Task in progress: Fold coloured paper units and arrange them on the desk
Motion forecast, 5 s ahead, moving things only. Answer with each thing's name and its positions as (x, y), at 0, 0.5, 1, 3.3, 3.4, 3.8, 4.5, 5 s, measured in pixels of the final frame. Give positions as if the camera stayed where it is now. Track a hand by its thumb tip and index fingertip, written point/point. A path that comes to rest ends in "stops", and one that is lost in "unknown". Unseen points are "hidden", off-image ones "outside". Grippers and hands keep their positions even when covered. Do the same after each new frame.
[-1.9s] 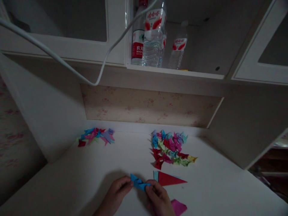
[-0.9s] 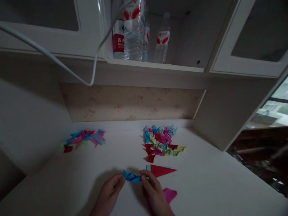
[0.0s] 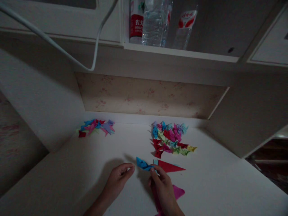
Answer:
blue folded paper unit: (144, 165) (140, 168) (140, 168) (197, 148) (200, 150) stops
left hand: (135, 167)/(136, 170) (133, 167)/(134, 169) (134, 168)/(136, 169) (134, 169)/(134, 174) (134, 169)/(134, 175) (129, 170)/(136, 167) stops
right hand: (151, 169)/(148, 168) (147, 171)/(145, 171) (148, 170)/(145, 171) (204, 146)/(202, 146) unknown

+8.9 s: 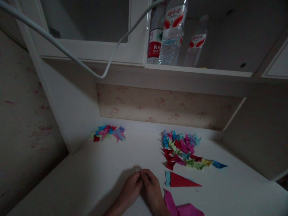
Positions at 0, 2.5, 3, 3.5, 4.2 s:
pink folded paper unit: (103, 133) (126, 149) (153, 177) stops
left hand: (143, 178)/(149, 175) (121, 155)/(122, 156) (147, 175)/(146, 171) (148, 177)/(149, 180) (146, 177)/(145, 186)
right hand: (142, 172)/(138, 175) (142, 168)/(138, 170) (155, 172)/(152, 178) (158, 175)/(153, 178) (157, 177)/(152, 178)

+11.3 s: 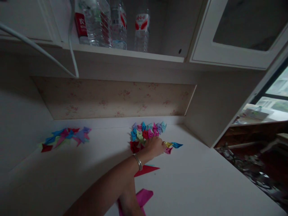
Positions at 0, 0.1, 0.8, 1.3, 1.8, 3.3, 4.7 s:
lavender paper triangle: (81, 137) (81, 137) (81, 137) (81, 137) (81, 138) (102, 176) (113, 171)
left hand: (164, 144)/(160, 145) (155, 144)/(153, 147) (85, 174)/(79, 185) (86, 175)/(82, 183) (85, 170)/(82, 181) (91, 177)/(93, 180) (98, 177)/(98, 185)

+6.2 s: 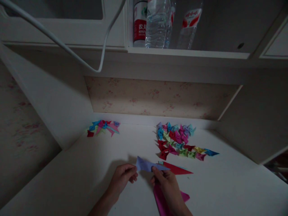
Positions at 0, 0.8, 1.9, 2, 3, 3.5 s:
lavender paper triangle: (149, 166) (163, 161) (177, 170) stops
left hand: (138, 167)/(138, 173) (140, 167)/(143, 171) (142, 171)/(143, 176) (142, 170)/(143, 175) (121, 132)/(120, 132) (112, 130)/(115, 129)
right hand: (153, 167)/(152, 178) (172, 163)/(172, 160) (187, 168)/(190, 168) (188, 168)/(190, 168) (193, 167)/(192, 170) unknown

